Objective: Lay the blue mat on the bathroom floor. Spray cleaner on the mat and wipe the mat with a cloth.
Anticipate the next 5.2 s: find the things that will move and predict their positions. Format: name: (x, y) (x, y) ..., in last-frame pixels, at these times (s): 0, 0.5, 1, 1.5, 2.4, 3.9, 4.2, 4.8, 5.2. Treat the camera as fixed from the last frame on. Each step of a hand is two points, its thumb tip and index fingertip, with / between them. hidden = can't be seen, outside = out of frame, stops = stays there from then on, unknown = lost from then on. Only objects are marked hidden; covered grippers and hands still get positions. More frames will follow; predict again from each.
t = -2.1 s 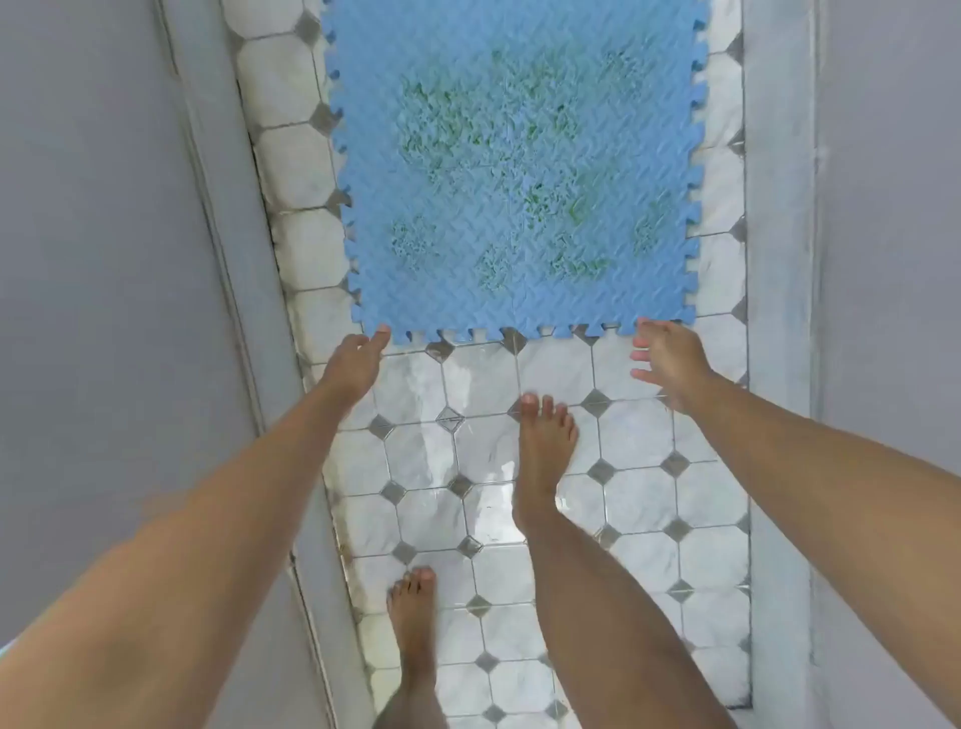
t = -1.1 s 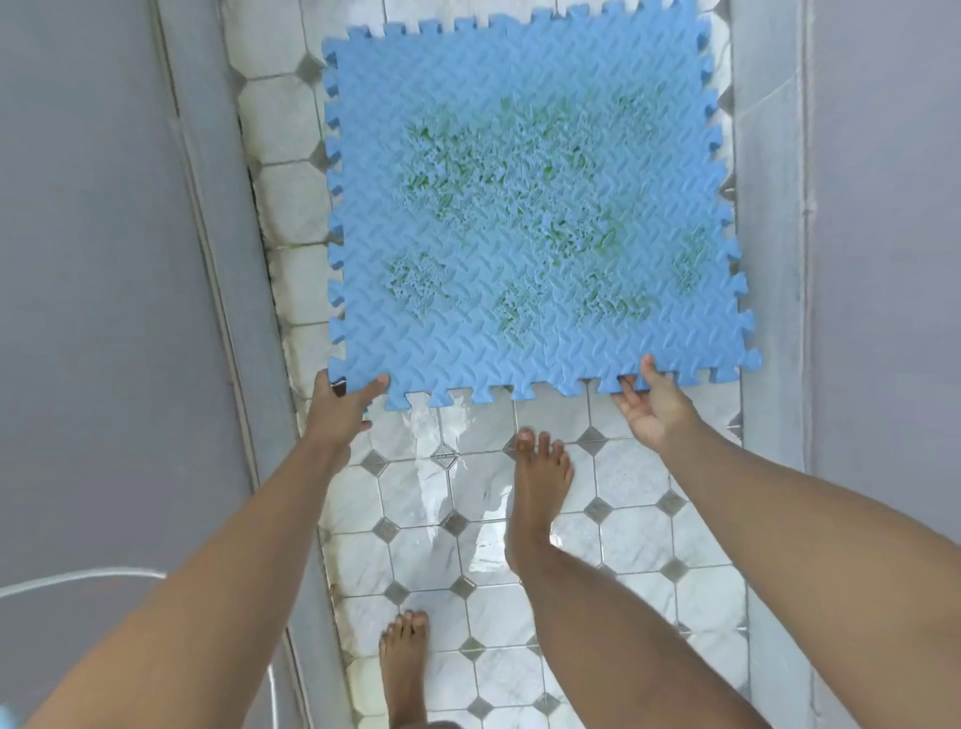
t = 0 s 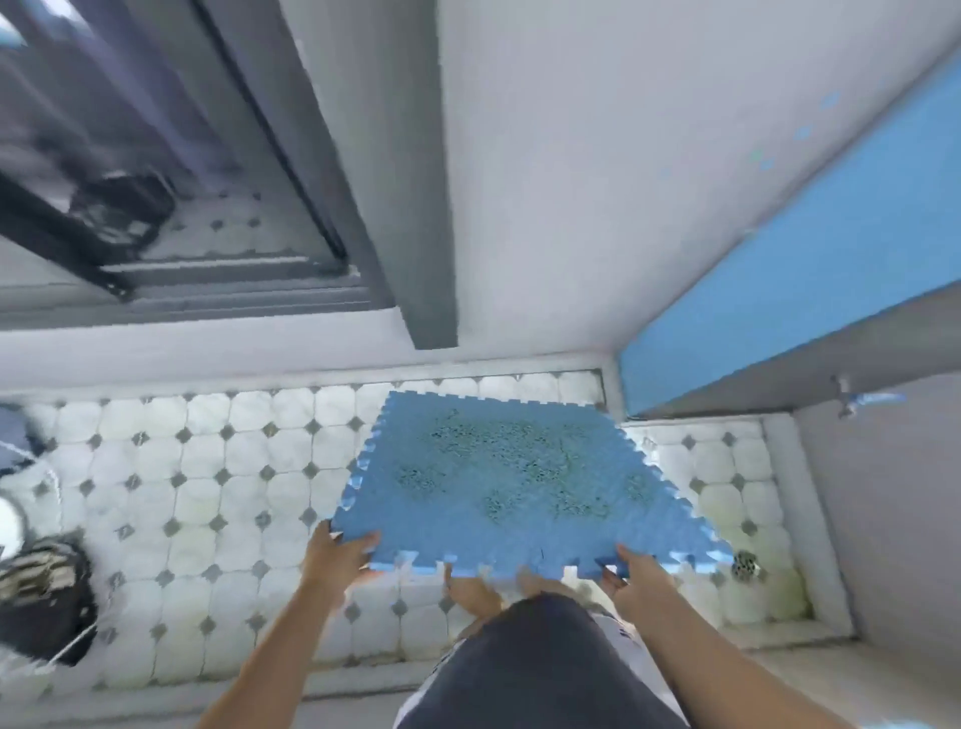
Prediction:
blue foam puzzle mat: (514, 469) (715, 537) (748, 553) (775, 542) (690, 546) (723, 530) (683, 525) stops
left hand: (378, 544)/(360, 528) (669, 455)/(669, 446) (745, 440)/(737, 428) (804, 432)/(804, 418) (734, 437)/(735, 412) (743, 446)/(723, 437) (793, 470)/(773, 451) outside outside
right hand: (610, 549)/(608, 550) (816, 676)/(815, 679) (840, 670)/(822, 682) (850, 647)/(837, 655) (767, 651)/(769, 666) (770, 606)/(757, 610) (803, 604)/(792, 609) outside outside

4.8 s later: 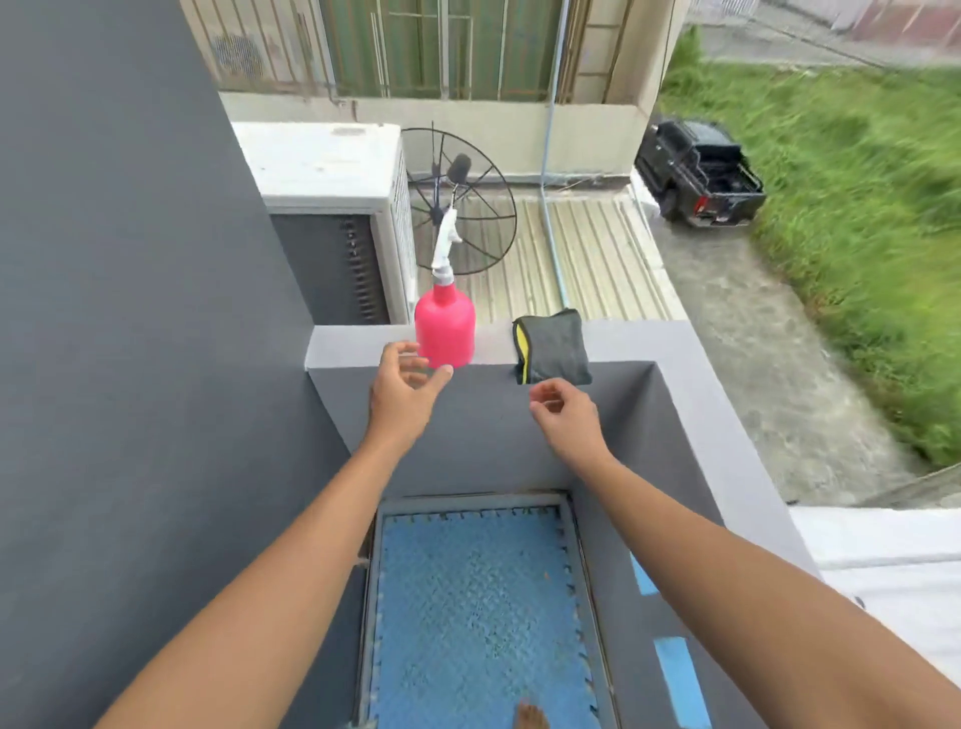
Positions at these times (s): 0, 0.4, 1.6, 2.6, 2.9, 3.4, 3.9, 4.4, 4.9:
pink spray bottle: (444, 313) (436, 332) (415, 626) (354, 715) outside outside outside outside outside
dark gray and yellow cloth: (551, 347) (548, 345) (505, 548) (469, 563) (465, 589) stops
left hand: (449, 367)/(421, 351) (472, 282)/(431, 260) (440, 551)/(440, 552) (415, 658)/(409, 671) (408, 697)/(396, 710) (409, 710)/outside (401, 698)/(392, 715) (401, 691)/(393, 707) (401, 723)/outside
right hand: (535, 405)/(531, 397) (550, 401)/(548, 348) (515, 543)/(511, 554) (466, 573)/(469, 575) (464, 594)/(466, 600) stops

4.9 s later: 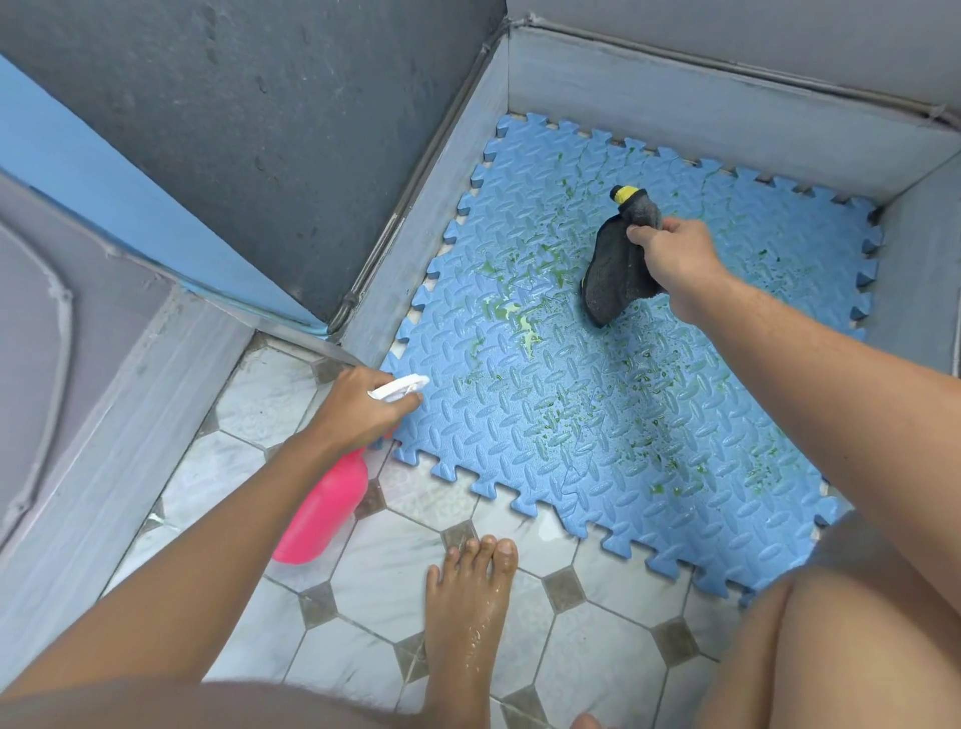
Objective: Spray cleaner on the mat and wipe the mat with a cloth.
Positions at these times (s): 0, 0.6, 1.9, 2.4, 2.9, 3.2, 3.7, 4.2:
pink spray bottle: (330, 493) (346, 475) (368, 468) (383, 460) (385, 457) (381, 456) (363, 445) (359, 445)
dark gray and yellow cloth: (617, 260) (618, 264) (627, 259) (632, 258) (631, 260) (619, 261) (489, 334) (454, 369)
left hand: (416, 396)/(389, 419) (442, 395)/(422, 413) (481, 436)/(457, 437) (485, 388)/(453, 397) (471, 358)/(429, 373) (448, 342)/(413, 367) (402, 320)/(387, 345) (398, 323)/(380, 350)
right hand: (629, 224)/(626, 234) (631, 225)/(630, 236) (643, 220)/(639, 232) (647, 221)/(643, 229) (647, 225)/(642, 237) (625, 236)/(621, 240) (484, 360)/(476, 327) (453, 409)/(430, 406)

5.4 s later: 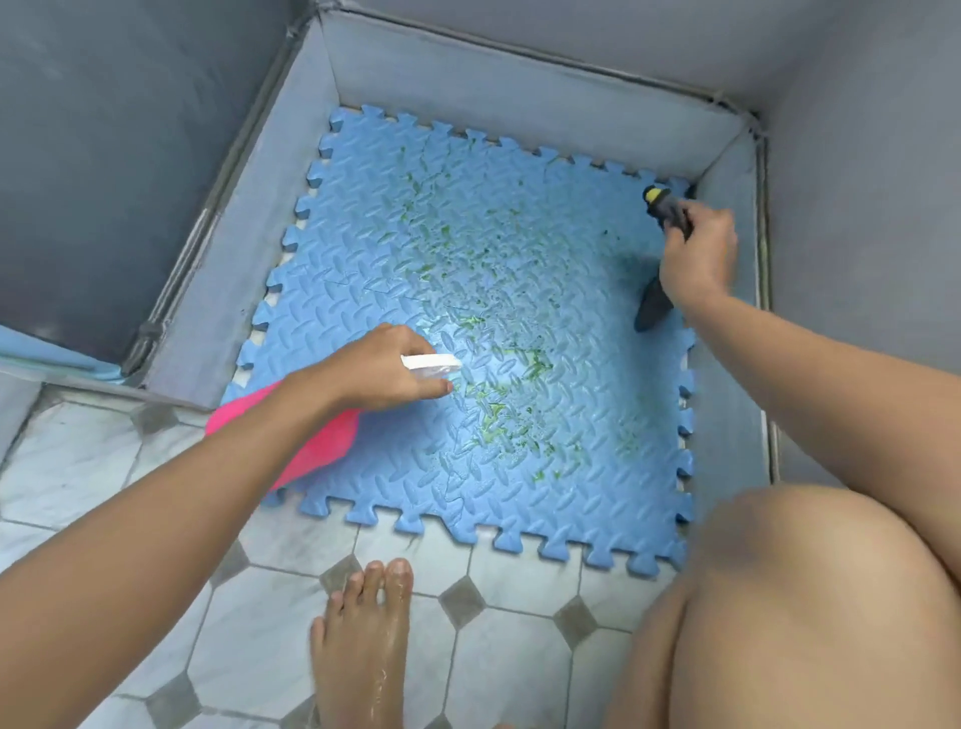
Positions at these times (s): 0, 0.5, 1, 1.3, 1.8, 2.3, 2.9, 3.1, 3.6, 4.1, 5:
pink spray bottle: (312, 440) (335, 429) (344, 438) (351, 448) (342, 443) (305, 451) (291, 458) (277, 457) (273, 455) (366, 437) (368, 425)
dark gray and yellow cloth: (662, 256) (672, 277) (656, 291) (658, 294) (655, 300) (650, 302) (549, 341) (447, 439) (469, 444) (660, 314) (634, 342)
left hand: (450, 384)/(417, 389) (466, 364)/(425, 360) (478, 396)/(448, 398) (492, 412)/(454, 405) (478, 394)/(446, 397) (444, 404)/(405, 405) (429, 409)/(393, 410) (399, 359)/(366, 369) (391, 350)/(360, 353) (512, 419)/(471, 403) (505, 362)/(451, 352)
right hand: (677, 226)/(667, 221) (687, 254)/(688, 237) (661, 273)/(669, 262) (661, 279)/(673, 270) (656, 290)/(669, 275) (651, 293)/(664, 278) (526, 369)/(531, 349) (453, 502)/(427, 486) (488, 503)/(460, 497) (647, 329)/(659, 322) (633, 365)/(634, 356)

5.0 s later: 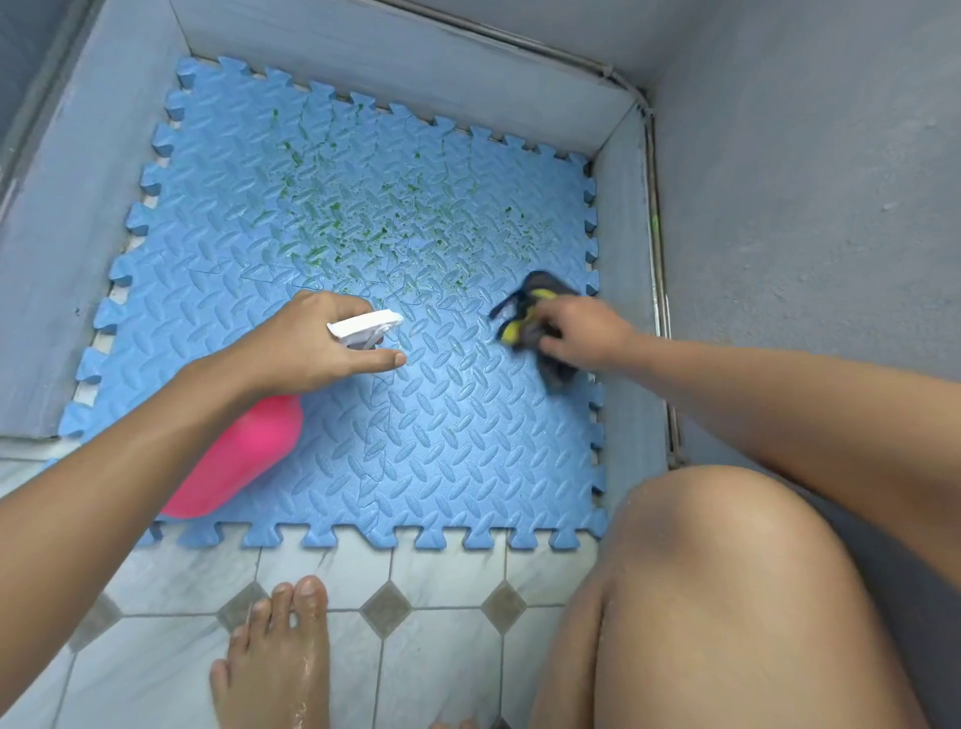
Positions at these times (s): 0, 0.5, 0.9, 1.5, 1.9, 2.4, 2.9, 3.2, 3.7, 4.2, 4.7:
pink spray bottle: (249, 440) (214, 440) (184, 440) (198, 424) (209, 387) (236, 372) (259, 337) (270, 318) (250, 320) (230, 376) (179, 387)
dark gray and yellow cloth: (541, 322) (446, 464) (399, 386) (527, 328) (529, 325) (530, 324) (533, 327) (541, 310) (434, 230) (565, 218) (515, 240)
left hand: (405, 354)/(346, 347) (359, 316)/(310, 321) (286, 285)/(252, 309) (301, 274)/(266, 304) (304, 238)/(277, 276) (353, 239)/(305, 262) (393, 228)/(340, 234) (394, 202)/(333, 217) (357, 187)/(305, 203) (357, 252)/(296, 260) (287, 228)/(248, 262)
right hand: (541, 345)/(542, 335) (481, 517)/(446, 520) (386, 475)/(351, 448) (524, 306)/(521, 288) (530, 307)/(531, 291) (528, 307)/(528, 290) (528, 303)/(528, 288) (538, 271)/(541, 254) (375, 251)/(371, 232) (539, 238)/(536, 221) (476, 249)/(473, 226)

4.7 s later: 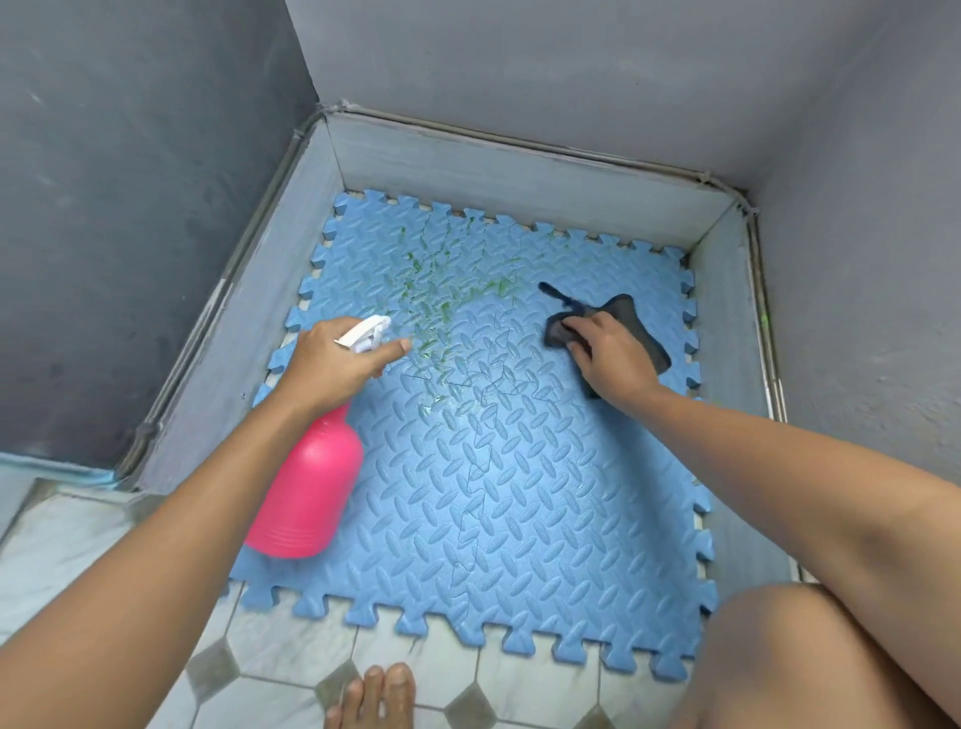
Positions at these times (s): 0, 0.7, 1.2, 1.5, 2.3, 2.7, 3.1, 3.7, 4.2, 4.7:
pink spray bottle: (312, 467) (292, 418) (307, 405) (300, 420) (267, 449) (240, 459) (239, 464) stops
dark gray and yellow cloth: (611, 334) (439, 304) (663, 266) (468, 242) (508, 227) (329, 284) (465, 222) (443, 395) (372, 320) (563, 263)
left hand: (410, 334)/(375, 360) (371, 282)/(341, 309) (382, 273)/(342, 297) (368, 284)/(332, 310) (321, 298)/(298, 335) (268, 307)/(252, 342) (265, 306)/(252, 340) (256, 308)/(252, 343) (258, 312)/(264, 335) (256, 311)/(256, 341)
right hand: (572, 342)/(569, 320) (420, 324)/(405, 309) (647, 281)/(660, 265) (467, 277)/(449, 262) (498, 253)/(499, 236) (351, 318)/(328, 303) (470, 253)/(463, 236) (479, 411)/(447, 403) (369, 366)/(362, 345) (555, 293)/(564, 270)

